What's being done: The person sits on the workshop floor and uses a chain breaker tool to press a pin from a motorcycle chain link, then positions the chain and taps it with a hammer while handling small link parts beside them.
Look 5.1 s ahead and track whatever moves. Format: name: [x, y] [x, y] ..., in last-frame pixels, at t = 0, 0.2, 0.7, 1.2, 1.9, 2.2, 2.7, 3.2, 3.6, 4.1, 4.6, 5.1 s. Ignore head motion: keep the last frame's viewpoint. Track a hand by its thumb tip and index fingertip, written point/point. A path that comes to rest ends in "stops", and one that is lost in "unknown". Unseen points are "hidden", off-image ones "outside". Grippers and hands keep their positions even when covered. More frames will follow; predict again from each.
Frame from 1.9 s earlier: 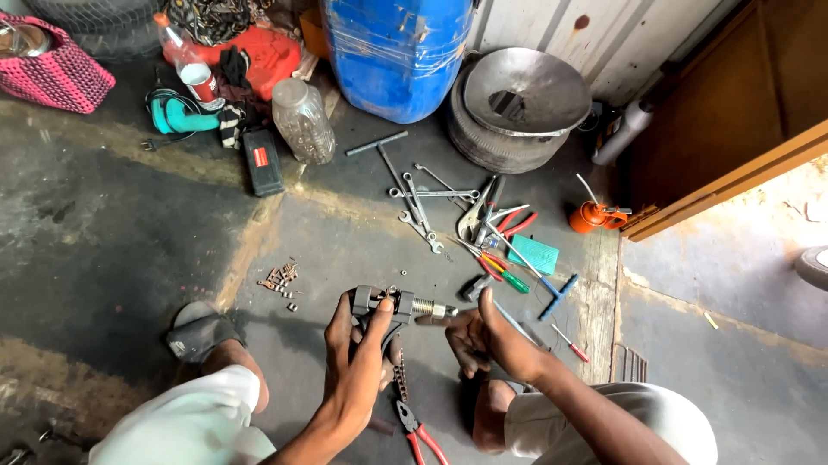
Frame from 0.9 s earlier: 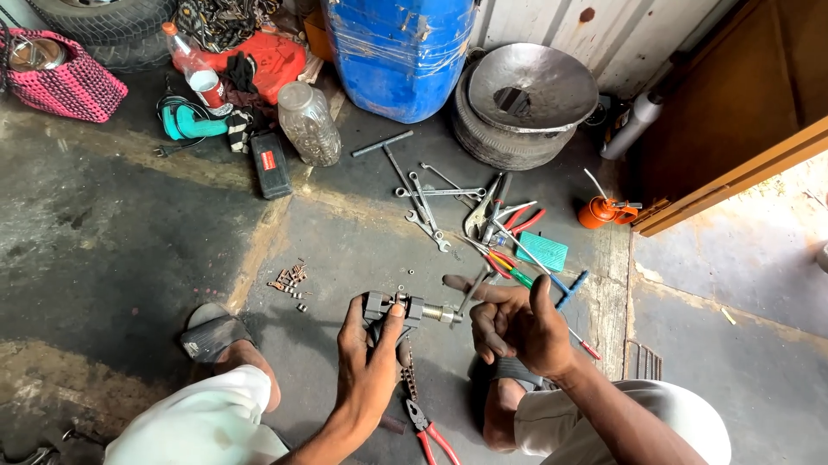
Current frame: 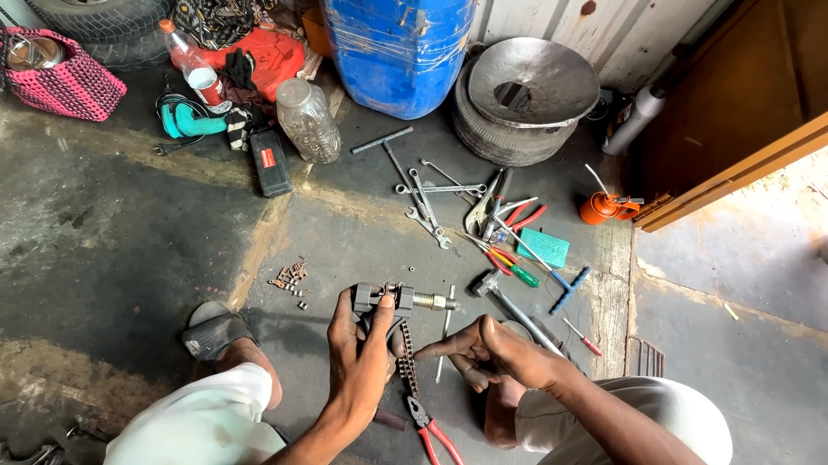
dark chain breaker body: [383, 301] [383, 302] [400, 314] [398, 314] [386, 304] [383, 302] [380, 300] [399, 312] [393, 308] [387, 302] [379, 299] [391, 307]
silver T-handle chain breaker screw: [442, 302] [443, 304] [459, 318] [457, 319] [446, 309] [443, 306] [442, 302] [463, 319] [454, 313] [445, 305] [440, 299] [452, 311]
length of motorcycle chain: [406, 351] [406, 352] [411, 376] [409, 377] [403, 359] [404, 356] [407, 353] [410, 378] [409, 372] [407, 357] [407, 353] [408, 368]
left hand: [388, 297]/[389, 305] [388, 299]/[390, 305] [407, 312]/[407, 312] [409, 311]/[407, 312] [395, 301]/[394, 304] [392, 300]/[391, 302] [387, 298]/[388, 303] [407, 308]/[408, 314] [403, 305]/[404, 312] [395, 300]/[396, 310] [384, 296]/[384, 310] [397, 305]/[398, 316]
right hand: [493, 318]/[421, 355] [486, 304]/[418, 354] [508, 265]/[442, 314] [563, 253]/[461, 266] [552, 299]/[443, 330] [530, 310]/[434, 350] [485, 305]/[425, 358] [530, 262]/[451, 292] [569, 259]/[461, 262] [567, 289]/[453, 296] [501, 333]/[428, 377] [500, 263]/[444, 321]

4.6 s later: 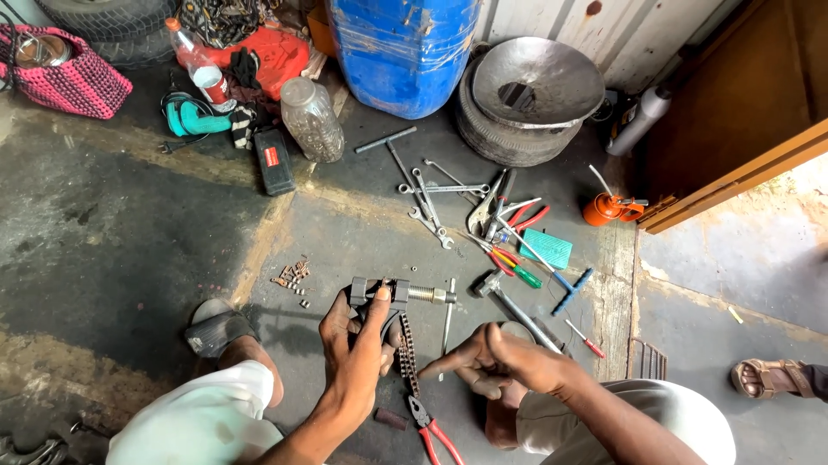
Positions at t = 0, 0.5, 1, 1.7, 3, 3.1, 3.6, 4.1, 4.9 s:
dark chain breaker body: [379, 294] [391, 303] [394, 311] [385, 302] [390, 303] [392, 305] [399, 315] stops
silver T-handle chain breaker screw: [440, 296] [452, 309] [454, 317] [445, 305] [452, 305] [455, 305] [459, 313] stops
length of motorcycle chain: [406, 349] [407, 364] [404, 376] [404, 356] [408, 368] [409, 369] [410, 368] [405, 374] [404, 385]
left hand: [384, 291]/[384, 306] [397, 301]/[397, 312] [403, 307]/[402, 320] [392, 300]/[394, 310] [397, 300]/[395, 313] [395, 297]/[396, 312] [399, 305]/[406, 316] [402, 308]/[406, 318] [410, 314]/[407, 315]
right hand: [500, 329]/[427, 374] [500, 261]/[444, 318] [550, 248]/[452, 272] [544, 303]/[443, 331] [500, 268]/[478, 330] [501, 266]/[480, 326] [465, 291]/[443, 291] [460, 295]/[438, 287] [518, 268]/[463, 273]

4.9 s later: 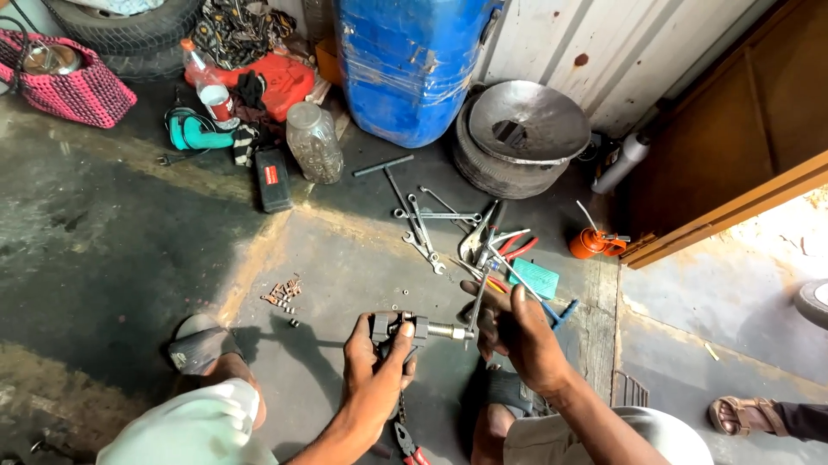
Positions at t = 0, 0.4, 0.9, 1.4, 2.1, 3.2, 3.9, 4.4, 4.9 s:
left hand: [411, 327]/[407, 328] [409, 323]/[404, 328] [403, 324]/[404, 323] [399, 336]/[398, 331] [397, 321]/[395, 312] [409, 319]/[402, 323] [408, 318]/[402, 311] [405, 318]/[403, 312] [400, 309]/[399, 324]
right hand: [519, 284]/[463, 288] [530, 291]/[464, 286] [523, 301]/[460, 290] [513, 307]/[456, 293] [508, 314]/[456, 295] [509, 317]/[460, 316] [504, 324]/[453, 303] stops

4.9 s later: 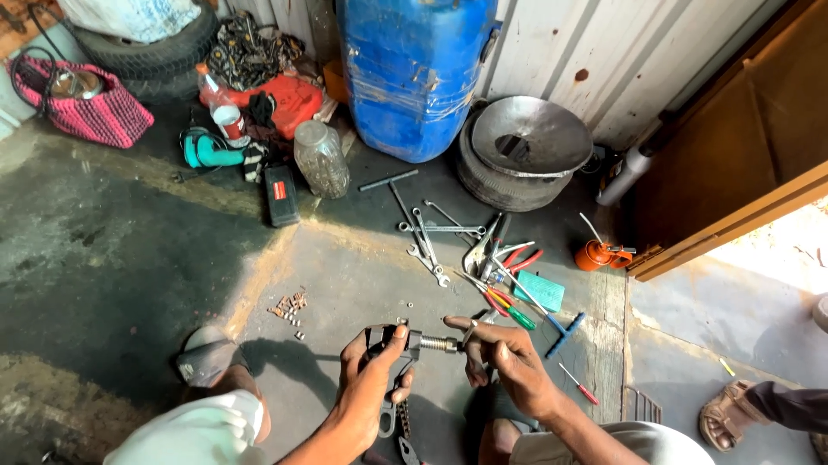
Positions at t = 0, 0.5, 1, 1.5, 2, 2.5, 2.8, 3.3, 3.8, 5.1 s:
right hand: [501, 343]/[449, 321] [501, 352]/[442, 359] [486, 320]/[450, 385] [494, 304]/[479, 347] [484, 317]/[453, 316] [463, 342]/[445, 315] [453, 365]/[443, 328] [450, 361]/[442, 339] [474, 365]/[451, 358] [458, 373]/[448, 327]

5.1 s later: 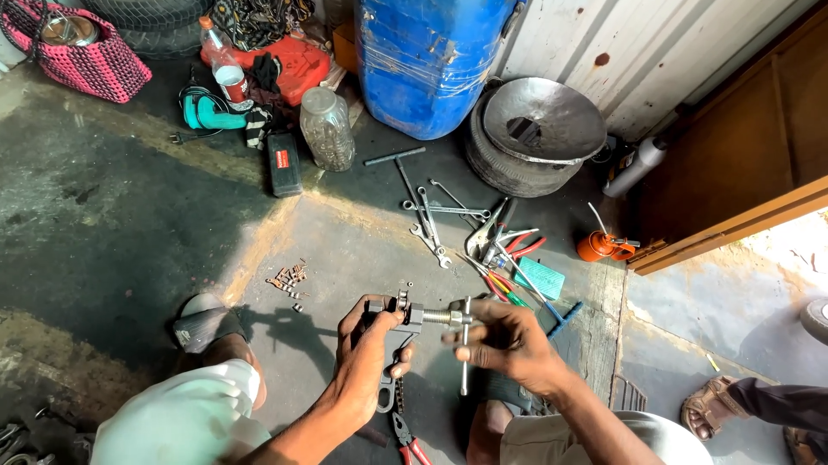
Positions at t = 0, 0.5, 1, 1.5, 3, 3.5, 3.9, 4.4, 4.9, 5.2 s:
dark chain breaker body: [396, 318] [400, 324] [405, 328] [404, 328] [423, 357] [416, 393] [422, 386] [428, 379] [429, 344] [424, 350]
silver T-handle chain breaker screw: [457, 318] [458, 325] [463, 332] [463, 331] [465, 375] [468, 358] [468, 364] [476, 365] [459, 332] [450, 323]
length of motorcycle chain: [399, 389] [404, 392] [408, 393] [410, 392] [436, 345] [424, 335] [428, 342] [435, 343] [420, 313] [416, 305]
left hand: [399, 315]/[398, 320] [401, 321]/[398, 326] [411, 322]/[410, 327] [408, 321]/[407, 325] [433, 357]/[425, 342] [413, 381]/[411, 373] [427, 388]/[425, 380] [432, 381]/[430, 374] [430, 334]/[418, 328] [416, 334]/[405, 336]
right hand: [461, 351]/[453, 305] [461, 344]/[464, 326] [480, 317]/[468, 284] [462, 346]/[455, 296] [444, 335]/[440, 336] [451, 319]/[446, 327] [454, 325]/[451, 333] [462, 326]/[457, 332] [448, 295]/[447, 303] [443, 285]/[443, 296]

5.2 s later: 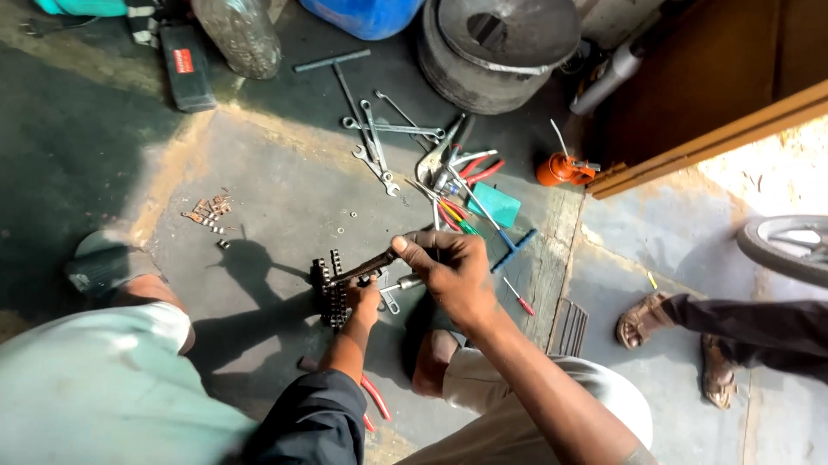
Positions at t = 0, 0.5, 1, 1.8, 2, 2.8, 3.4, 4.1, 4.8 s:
silver T-handle chain breaker screw: [408, 282] [424, 275] [406, 300] [398, 267] [392, 273] [376, 279] stops
length of motorcycle chain: [365, 267] [403, 268] [374, 286] [332, 290] [328, 284] [329, 294] [358, 340] [357, 316] [359, 316]
left hand: [375, 276]/[364, 277] [380, 317]/[381, 293] [372, 295]/[374, 277] [334, 286]/[342, 292] [330, 285]/[339, 289] [342, 296]/[345, 302] [366, 352]/[366, 324] [368, 330]/[364, 316] [367, 331]/[371, 322]
right hand: [397, 244]/[398, 255] [416, 244]/[414, 251] [398, 265]/[395, 278] [399, 266]/[398, 258] [395, 270]/[394, 267] [367, 33]/[343, 31] [400, 347]/[384, 316] [395, 325]/[384, 296] [411, 317]/[373, 292]

